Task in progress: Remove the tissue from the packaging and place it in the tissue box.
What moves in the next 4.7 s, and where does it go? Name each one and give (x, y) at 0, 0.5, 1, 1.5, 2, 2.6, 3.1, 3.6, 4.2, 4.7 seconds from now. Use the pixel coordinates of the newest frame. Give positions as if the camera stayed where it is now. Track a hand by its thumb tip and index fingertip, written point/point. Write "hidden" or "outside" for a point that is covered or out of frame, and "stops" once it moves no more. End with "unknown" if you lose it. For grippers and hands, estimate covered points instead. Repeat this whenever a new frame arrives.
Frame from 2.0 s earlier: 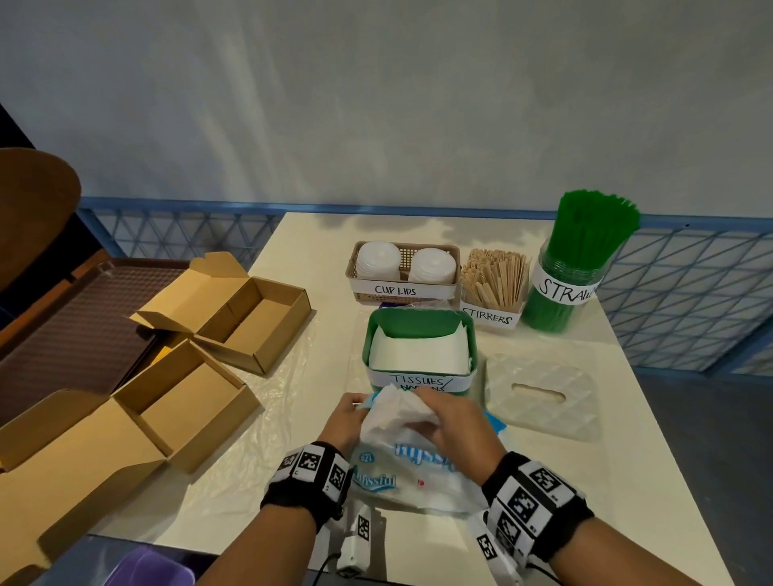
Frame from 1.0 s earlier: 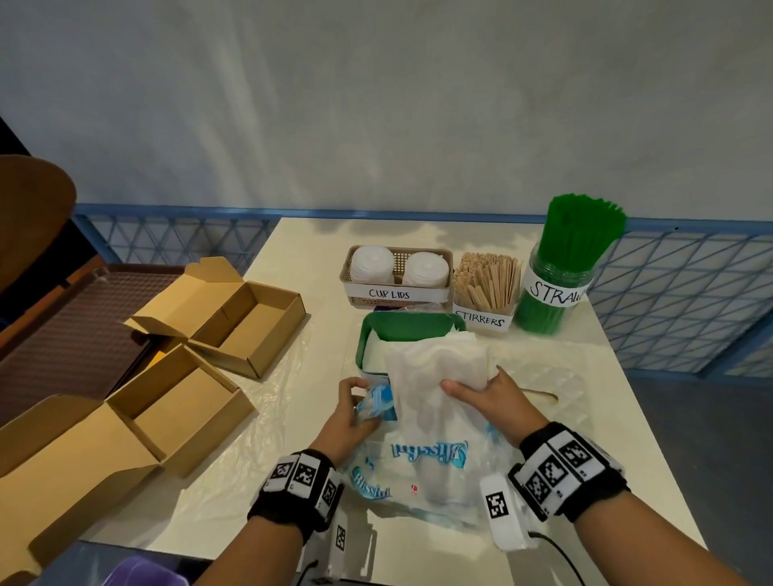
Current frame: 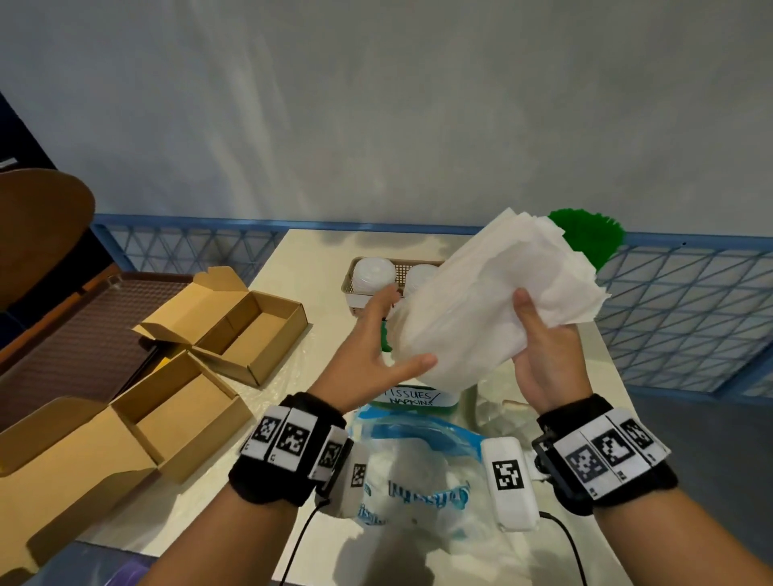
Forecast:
blue and clear plastic tissue packaging: (417, 477) (417, 477) (417, 477) (417, 477) (417, 477) (417, 477) (417, 477) (417, 477) (405, 483) (401, 483)
thick stack of white tissues: (489, 302) (426, 278) (386, 296) (403, 312) (395, 318) (374, 326) (380, 329) (373, 321) (364, 359) (364, 359)
left hand: (431, 356)/(401, 286) (430, 317)/(428, 267) (404, 312)/(406, 311) (398, 334)/(398, 318) (386, 389)/(402, 326) (383, 377)/(396, 337) (383, 379)/(382, 340) (391, 356)/(392, 324) (379, 445)/(345, 443) (361, 443)/(360, 448)
right hand: (519, 292)/(526, 269) (472, 284)/(483, 271) (447, 310)/(473, 271) (457, 328)/(475, 313) (451, 332)/(457, 313) (424, 369)/(400, 317) (428, 355)/(429, 342) (416, 343)/(412, 329) (415, 484)/(390, 436) (412, 495)/(406, 446)

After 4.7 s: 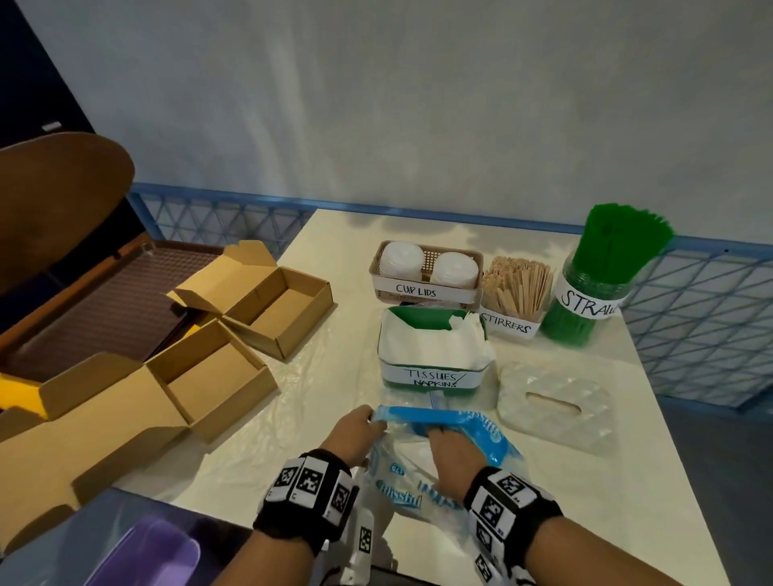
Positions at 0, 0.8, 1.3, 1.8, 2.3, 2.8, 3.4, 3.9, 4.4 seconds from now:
blue and clear plastic tissue packaging: (417, 465) (427, 442) (441, 458) stops
thin stack of white tissues: hidden (465, 353) (466, 309) (434, 292) (423, 296) (397, 279) (402, 282) (445, 315) (445, 297)
left hand: (384, 421)/(383, 426) (359, 399)/(361, 391) (428, 293)/(421, 290) (429, 287)/(428, 283) (394, 269)/(410, 281) (367, 257)/(379, 262) (385, 243)/(396, 256) (439, 283)/(452, 282) (414, 286)/(421, 284)
right hand: (430, 477)/(426, 429) (464, 354)/(471, 333) (475, 292)/(474, 275) (441, 283)/(473, 271) (453, 282)/(462, 278) (482, 265)/(481, 263) (423, 317)/(423, 316) (460, 295)/(471, 288) (487, 286)/(497, 288)

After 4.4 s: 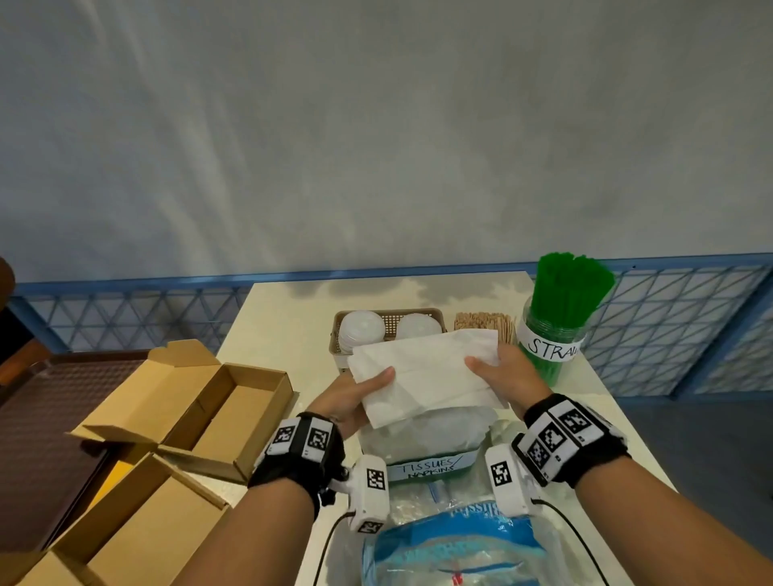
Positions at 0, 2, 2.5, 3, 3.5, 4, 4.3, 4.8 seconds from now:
blue and clear plastic tissue packaging: (454, 550) (454, 550) (454, 550) (454, 550) (454, 550) (454, 550) (531, 551) (392, 564)
thin stack of white tissues: (425, 376) (405, 428) (402, 430) (407, 428) (429, 423) (432, 422) (416, 427) (416, 427)
white slotted tissue box lid: (571, 448) (571, 448) (571, 448) (571, 448) (527, 467) (548, 440) (536, 432) (493, 360)
left hand: (393, 373)/(397, 366) (385, 443)/(374, 399) (367, 424)/(362, 409) (369, 427)/(366, 410) (397, 418)/(395, 400) (417, 425)/(401, 390) (502, 547)/(516, 494) (358, 477)/(383, 468)
right hand: (466, 356)/(473, 353) (443, 424)/(431, 404) unknown

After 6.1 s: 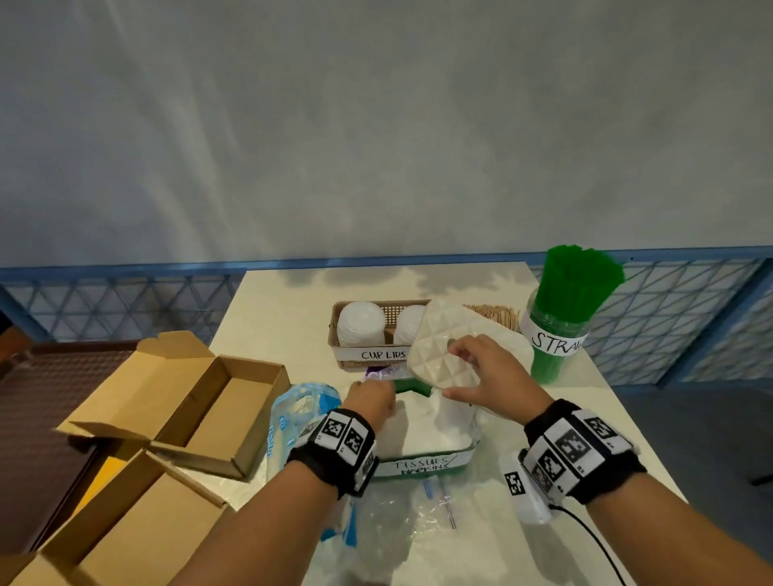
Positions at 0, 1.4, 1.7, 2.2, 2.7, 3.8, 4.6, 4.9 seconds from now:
white slotted tissue box lid: (461, 347) (407, 401) (408, 401) (404, 411) (407, 415) (417, 412) (422, 408) (420, 405)
left hand: (393, 405)/(387, 397) (379, 378)/(388, 386) (377, 370)/(373, 387) (375, 389)/(357, 396) (373, 396)/(356, 398) (368, 399)/(360, 392) (415, 408)/(372, 358) (391, 462)/(385, 368)
right hand: (441, 392)/(447, 350) (398, 448)/(414, 424) (401, 408)/(415, 428) (398, 399)/(389, 391) (402, 403)/(397, 399) (462, 396)/(463, 386) (464, 395)/(466, 375) (466, 392)/(465, 373)

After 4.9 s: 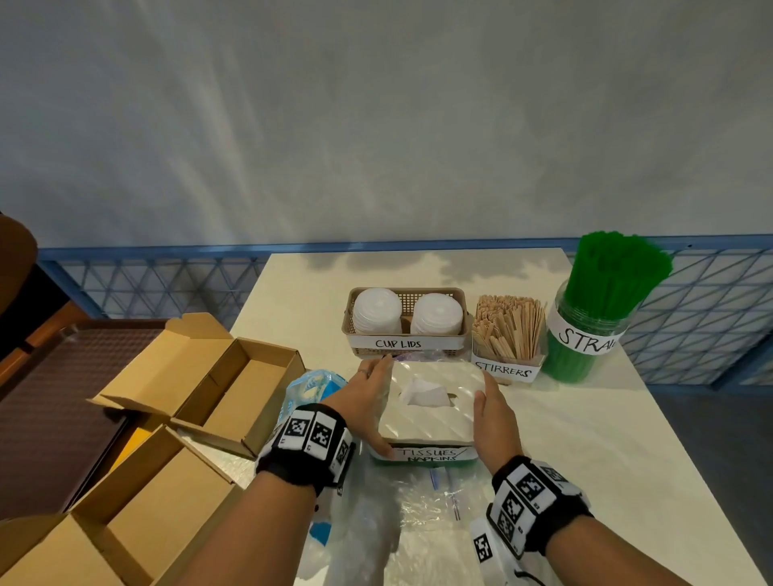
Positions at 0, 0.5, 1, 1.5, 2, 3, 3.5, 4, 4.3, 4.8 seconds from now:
green labelled tissue box: (426, 433) (427, 429) (426, 434) (426, 434) (426, 434) (426, 434) (426, 434) (426, 434) (430, 432) (393, 328)
white slotted tissue box lid: (430, 400) (429, 397) (427, 404) (424, 405) (426, 411) (426, 411) (426, 411) (426, 411) (428, 409) (390, 298)
left hand: (396, 456)/(396, 359) (390, 460)/(391, 359) (413, 463)/(395, 360) (433, 436)/(399, 361) (411, 403)/(408, 385) (404, 402)/(404, 395) (399, 380)/(395, 385) (379, 365)/(362, 353) (382, 401)/(371, 389) (337, 277)/(323, 308)
right hand: (480, 389)/(481, 368) (470, 382)/(477, 358) (466, 393)/(471, 353) (451, 398)/(465, 361) (441, 413)/(436, 394) (444, 390)/(419, 377) (450, 374)/(446, 380) (467, 376)/(474, 358) (470, 398)/(474, 415) (438, 296)/(423, 316)

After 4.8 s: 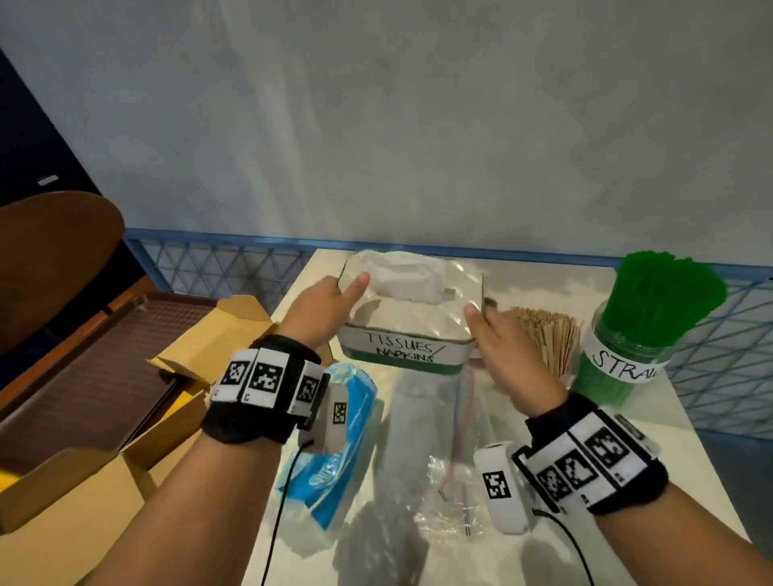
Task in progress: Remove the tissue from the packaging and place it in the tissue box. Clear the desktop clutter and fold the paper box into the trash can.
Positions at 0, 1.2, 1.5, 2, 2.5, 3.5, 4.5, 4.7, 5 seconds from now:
green labelled tissue box: (408, 324) (323, 299) (331, 302) (334, 304) (335, 304) (321, 298) stops
white slotted tissue box lid: (411, 296) (327, 285) (331, 288) (334, 290) (334, 289) (326, 288) stops
brown cup lids basket: (435, 325) (435, 325) (437, 321) (436, 315) (426, 302) stops
stack of white cup lids: (407, 312) (407, 312) (402, 310) (405, 304) (396, 294) (394, 292) (399, 291) stops
left hand: (365, 271)/(351, 300) (300, 300)/(293, 296) (323, 301)/(302, 295) (325, 305)/(295, 290) (325, 306)/(295, 294) (374, 271)/(373, 268) (388, 299)/(388, 281) (385, 300)/(384, 280) (401, 260)/(402, 242)
right hand: (457, 298)/(444, 318) (345, 288)/(356, 303) (399, 318)/(396, 311) (408, 323)/(407, 319) (409, 310)/(406, 309) (412, 276)/(424, 288) (406, 294)/(419, 280) (407, 294)/(420, 282) (428, 265)/(426, 254)

